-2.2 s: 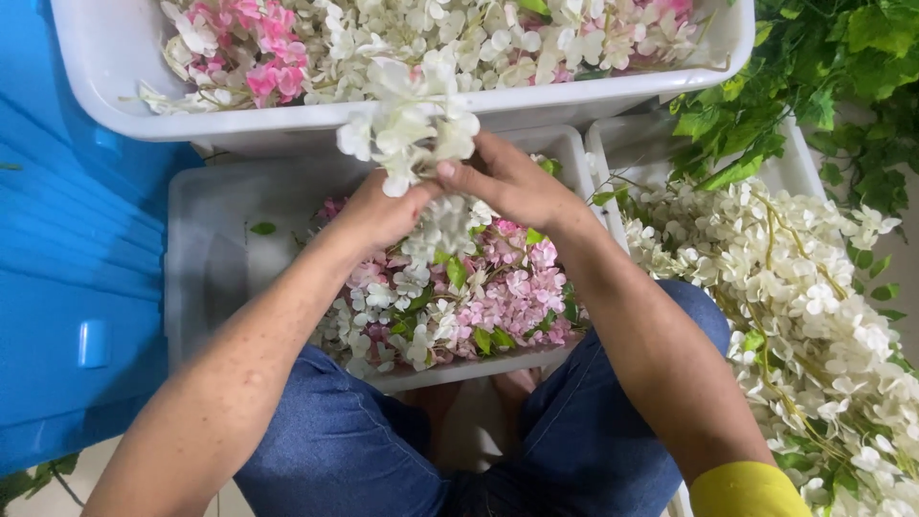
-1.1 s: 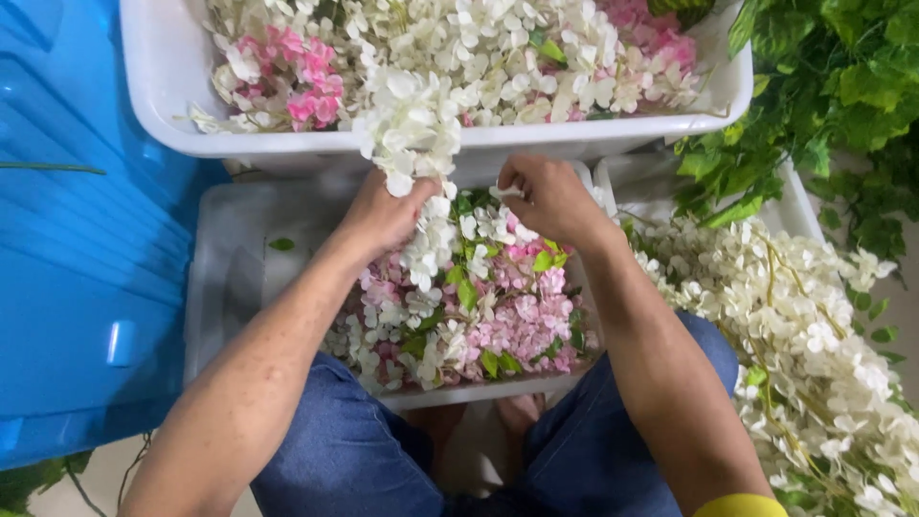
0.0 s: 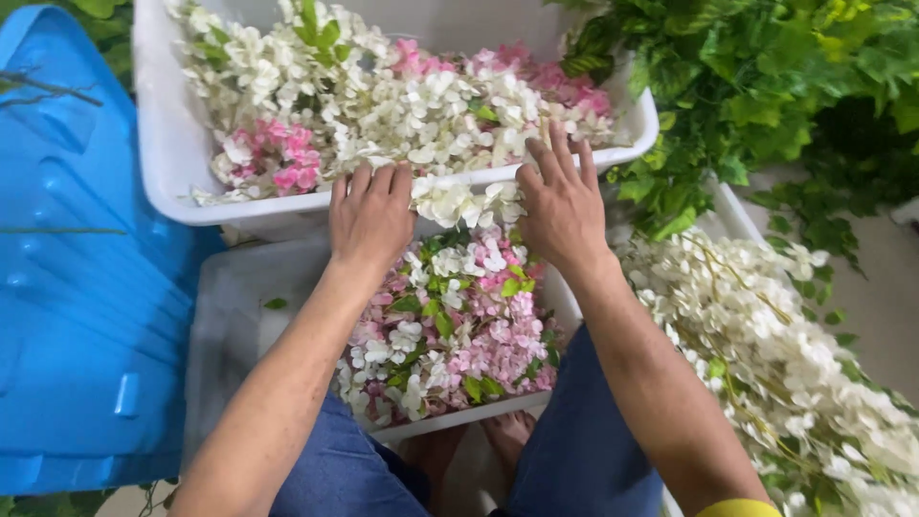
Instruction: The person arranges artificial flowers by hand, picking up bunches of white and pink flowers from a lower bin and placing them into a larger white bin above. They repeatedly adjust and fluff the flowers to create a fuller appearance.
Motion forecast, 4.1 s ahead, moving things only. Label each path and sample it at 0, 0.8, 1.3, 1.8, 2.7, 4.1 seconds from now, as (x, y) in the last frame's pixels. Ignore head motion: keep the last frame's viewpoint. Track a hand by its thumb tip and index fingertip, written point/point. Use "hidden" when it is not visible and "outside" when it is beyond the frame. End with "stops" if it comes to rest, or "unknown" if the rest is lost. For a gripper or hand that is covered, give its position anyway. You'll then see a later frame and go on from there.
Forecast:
white wisteria flower bunch: (467, 204) (797, 282) (873, 409) (860, 441) (860, 441) hidden
left hand: (401, 197)/(404, 168) (704, 223)/(741, 202) (768, 380)/(835, 350) (736, 444)/(758, 406) (777, 427)/(826, 394) (392, 208)/(370, 160)
right hand: (538, 211)/(526, 181) (798, 333)/(837, 298) (840, 471)/(914, 417) (745, 461)/(823, 434) (793, 455)/(882, 436) (422, 220)/(427, 166)

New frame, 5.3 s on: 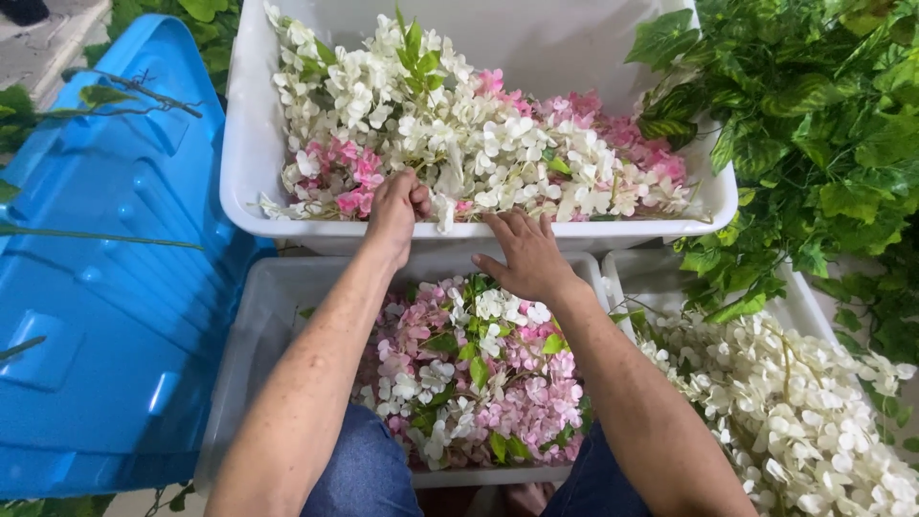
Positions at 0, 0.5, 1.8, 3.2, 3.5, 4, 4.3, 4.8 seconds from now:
white wisteria spray with green leaves: (419, 144) (425, 118) (420, 104) (435, 113) (435, 112) (446, 109) (439, 111) (474, 123)
left hand: (408, 174)/(410, 191) (521, 264)/(509, 279) (475, 194)/(486, 215) (429, 203)/(438, 232) (451, 209)/(460, 221) (405, 180)/(413, 189) (380, 182)/(389, 191) (394, 172)/(383, 174)
right hand: (474, 258)/(484, 215) (491, 205)/(511, 199) (502, 221)/(486, 243) (487, 210)/(491, 207) (486, 208)/(489, 207) (495, 211)/(495, 212) (492, 229)/(488, 230) (568, 201)/(562, 205)

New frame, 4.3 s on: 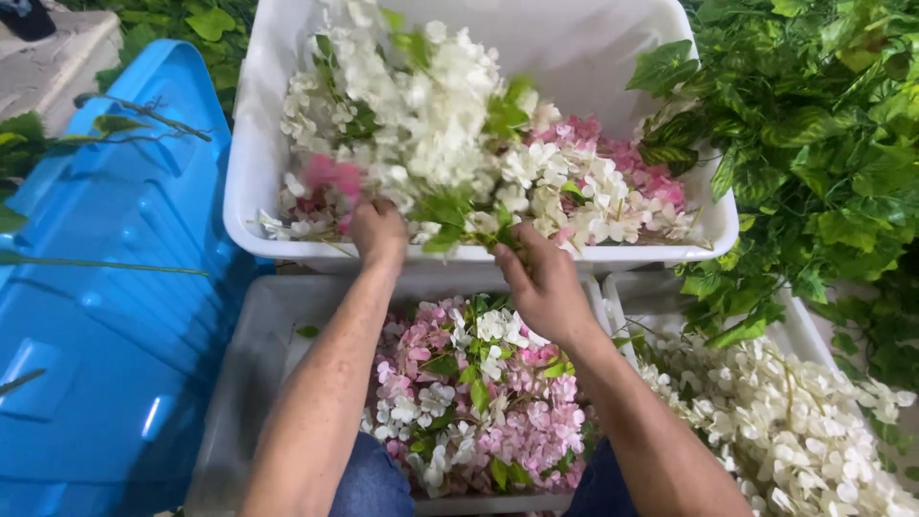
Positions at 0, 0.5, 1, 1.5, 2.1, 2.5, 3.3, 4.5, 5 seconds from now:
white wisteria spray with green leaves: (445, 136) (480, 150) (502, 131) (536, 217) (545, 225) (524, 212) (537, 211) (571, 251) (497, 192)
left hand: (383, 204)/(392, 212) (399, 195)/(388, 196) (559, 258)/(537, 242) (475, 281)/(467, 307) (469, 259)/(447, 278) (435, 237)/(426, 261) (451, 239)/(434, 278) (550, 374)/(533, 287) (435, 252)/(435, 237)
right hand: (498, 255)/(492, 256) (574, 230)/(568, 233) (509, 263)/(510, 243) (526, 257)/(542, 196) (574, 245)/(594, 213) (577, 312)/(575, 270) (570, 266)/(543, 241) (560, 233)/(548, 250) (523, 255)/(583, 201)

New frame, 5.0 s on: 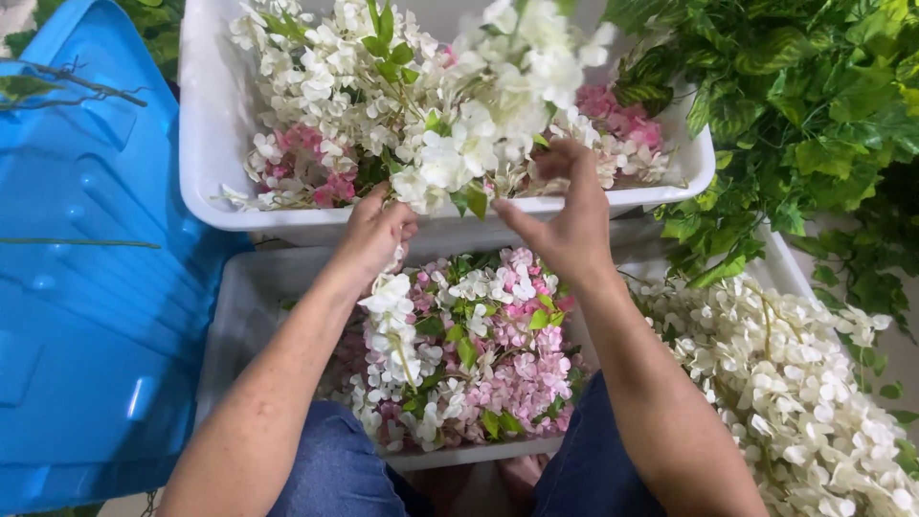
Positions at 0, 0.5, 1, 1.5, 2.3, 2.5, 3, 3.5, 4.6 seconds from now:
white wisteria spray with green leaves: (467, 144) (489, 219) (502, 215) (628, 225) outside outside (912, 478) stops
left hand: (406, 211)/(406, 196) (411, 267)/(421, 214) (399, 221)/(397, 158) (519, 216)/(554, 130) (868, 316)/outside (860, 422)/outside (857, 484)/(864, 439) (825, 475)/(818, 436) outside
right hand: (495, 205)/(553, 143) (548, 197)/(525, 185) (587, 221)/(557, 189) (713, 279)/(714, 220) outside outside (866, 509)/(915, 504) (819, 494)/(866, 495) outside

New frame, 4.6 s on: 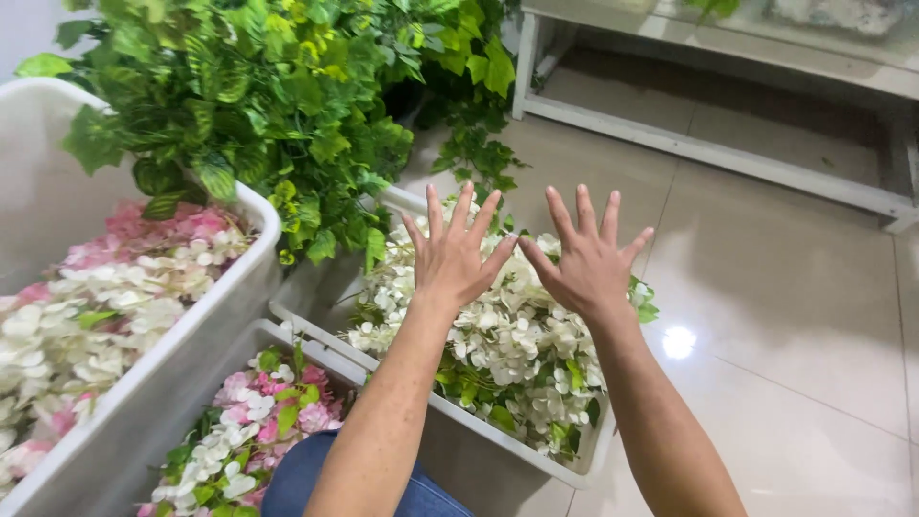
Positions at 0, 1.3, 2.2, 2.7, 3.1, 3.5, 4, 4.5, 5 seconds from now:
left hand: (514, 239)/(498, 196) outside outside outside/(33, 510) outside outside outside outside/(63, 512) (53, 510)/(84, 516)
right hand: (517, 241)/(544, 191) outside/(17, 477) (103, 417)/(89, 423) (64, 463)/(18, 462) (66, 487)/(68, 484) outside/(13, 508) outside outside (50, 458)/(31, 473)

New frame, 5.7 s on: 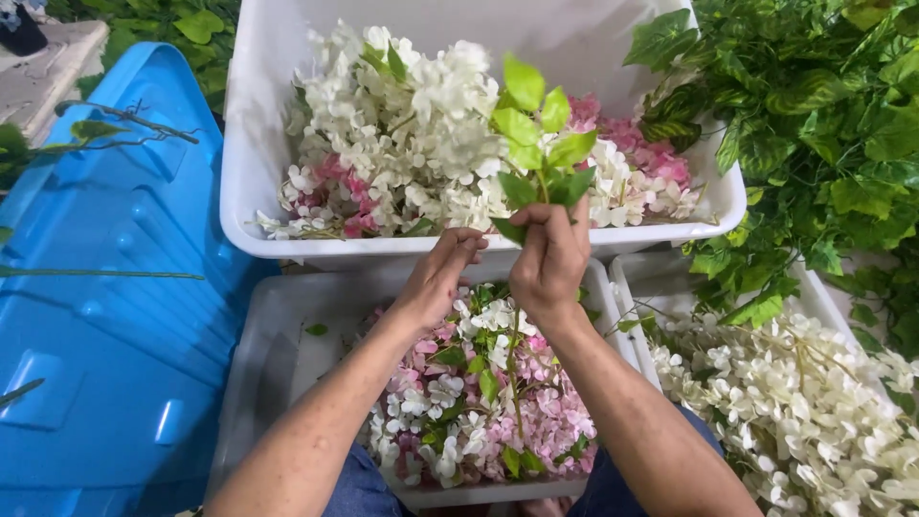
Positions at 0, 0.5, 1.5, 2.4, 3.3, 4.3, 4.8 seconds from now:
long-stemmed white wisteria spray with leaves: (495, 136) (415, 169) (503, 182) (508, 234) (480, 188) (387, 174) (493, 178)
left hand: (471, 237)/(482, 238) (425, 235)/(427, 232) (525, 305)/(527, 279) (510, 286)/(484, 330) (472, 263)/(440, 212) (409, 224)/(426, 229) (497, 287)/(473, 265)
right hand: (541, 213)/(516, 224) (436, 301)/(429, 279) (515, 223)/(517, 215) (635, 199)/(537, 157) (545, 207)/(542, 182) (433, 327)/(422, 232) (445, 313)/(439, 305)

